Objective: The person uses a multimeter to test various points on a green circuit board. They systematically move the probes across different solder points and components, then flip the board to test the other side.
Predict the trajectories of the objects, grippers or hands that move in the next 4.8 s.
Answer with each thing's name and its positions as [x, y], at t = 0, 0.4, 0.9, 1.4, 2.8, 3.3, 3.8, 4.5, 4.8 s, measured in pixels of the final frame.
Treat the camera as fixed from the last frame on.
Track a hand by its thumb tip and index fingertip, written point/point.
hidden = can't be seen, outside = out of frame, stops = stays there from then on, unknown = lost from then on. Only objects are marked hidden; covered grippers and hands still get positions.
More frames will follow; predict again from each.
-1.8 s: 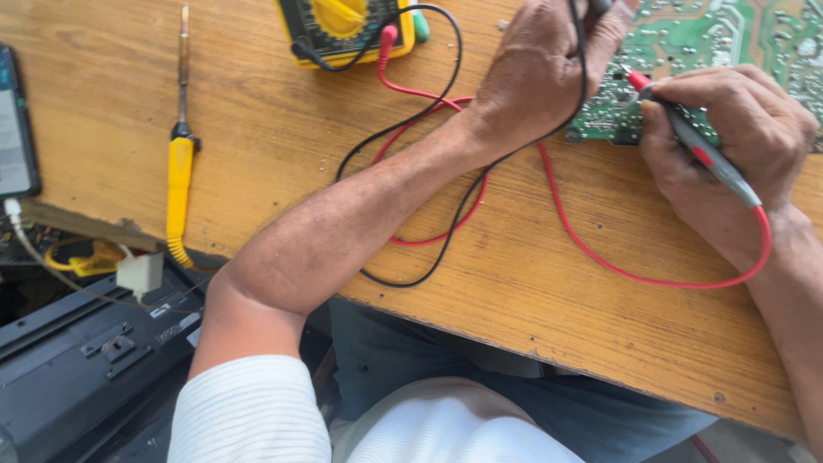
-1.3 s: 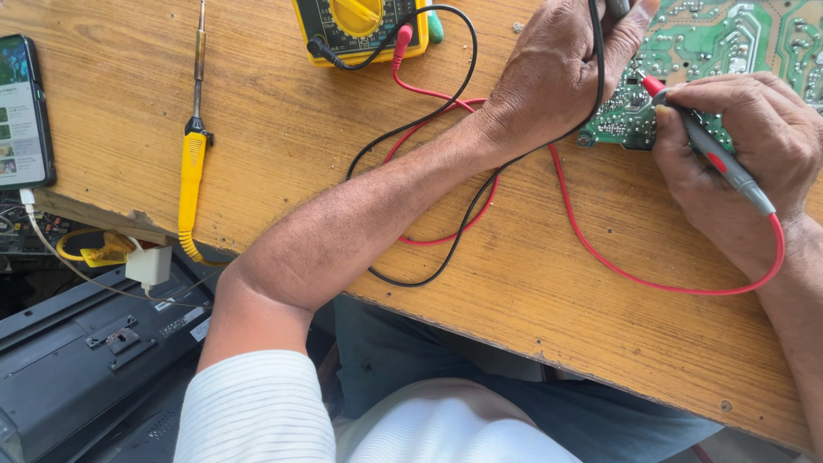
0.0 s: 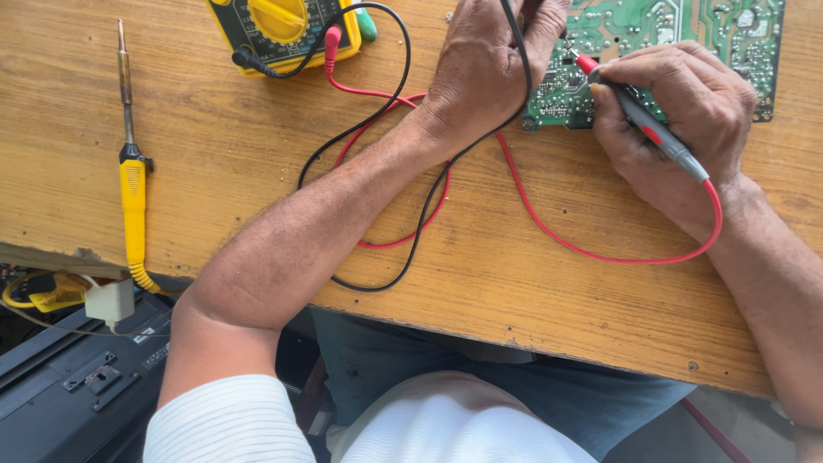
green circuit board: [656, 32] [656, 32] [656, 32] [656, 32] [656, 32] [656, 42] [656, 41] [655, 46] [642, 46]
gray multimeter probe with red lead: [646, 125] [643, 126] [679, 108] [725, 62] [728, 63] [783, 52] [787, 48] [761, 62] [738, 73]
left hand: outside outside outside outside outside/[550, 1] outside/[552, 4] outside outside/[534, 2] outside
right hand: [613, 94]/[619, 89] [610, 93]/[616, 91] [653, 71]/[655, 67] [703, 57]/[706, 34] [713, 45]/[701, 41] [760, 31]/[740, 29] [776, 22]/[751, 34] [748, 37]/[730, 34] [746, 46]/[719, 41]

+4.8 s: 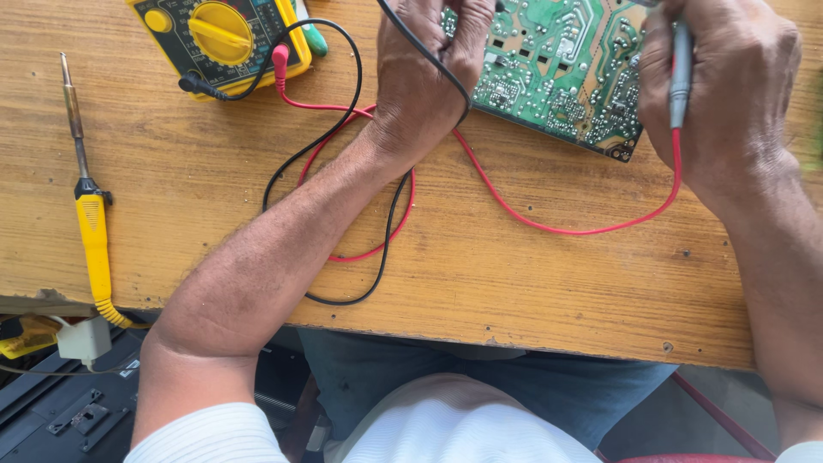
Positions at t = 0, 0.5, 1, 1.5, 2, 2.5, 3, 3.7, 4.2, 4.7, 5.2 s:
gray multimeter probe with red lead: [682, 58] [718, 60] [718, 63] [705, 73] [694, 79] [687, 70] [687, 67] [685, 67] [691, 75] [689, 79] [695, 74]
gray multimeter probe with black lead: hidden [499, 25] [514, 35] [514, 35] [514, 35] [523, 30] [526, 29] [522, 29] [516, 31] stops
left hand: outside [552, 37]/[549, 26] [557, 48]/[550, 33] [557, 48]/[549, 35] [559, 48]/[551, 37] [562, 46]/[551, 37] [566, 48]/[556, 37] [564, 47]/[553, 32] stops
right hand: [685, 32]/[660, 28] [674, 23]/[627, 24] [644, 35]/[626, 46] [639, 41]/[619, 52] [629, 47]/[612, 53] [621, 36]/[616, 47] [628, 37]/[618, 51] [627, 37]/[616, 51] [622, 38]/[618, 53] [627, 40]/[612, 53] [628, 32]/[618, 49]

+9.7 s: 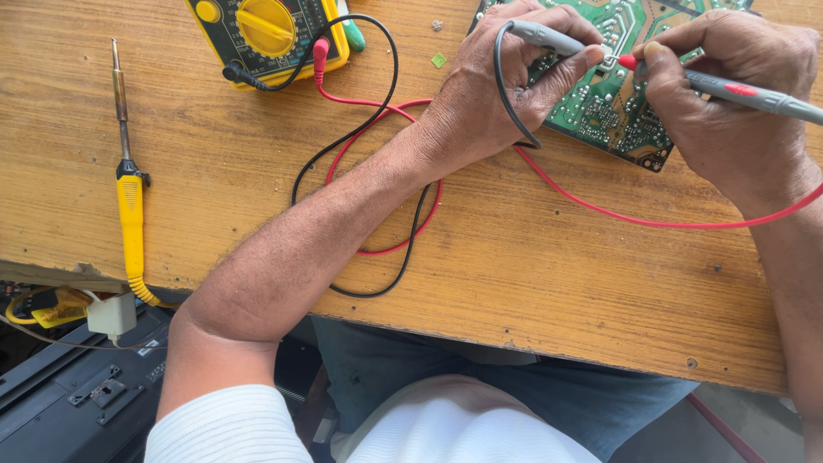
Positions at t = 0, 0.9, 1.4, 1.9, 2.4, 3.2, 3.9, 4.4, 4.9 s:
gray multimeter probe with black lead: [554, 40] [548, 38] [547, 37] [544, 27] [548, 31] stops

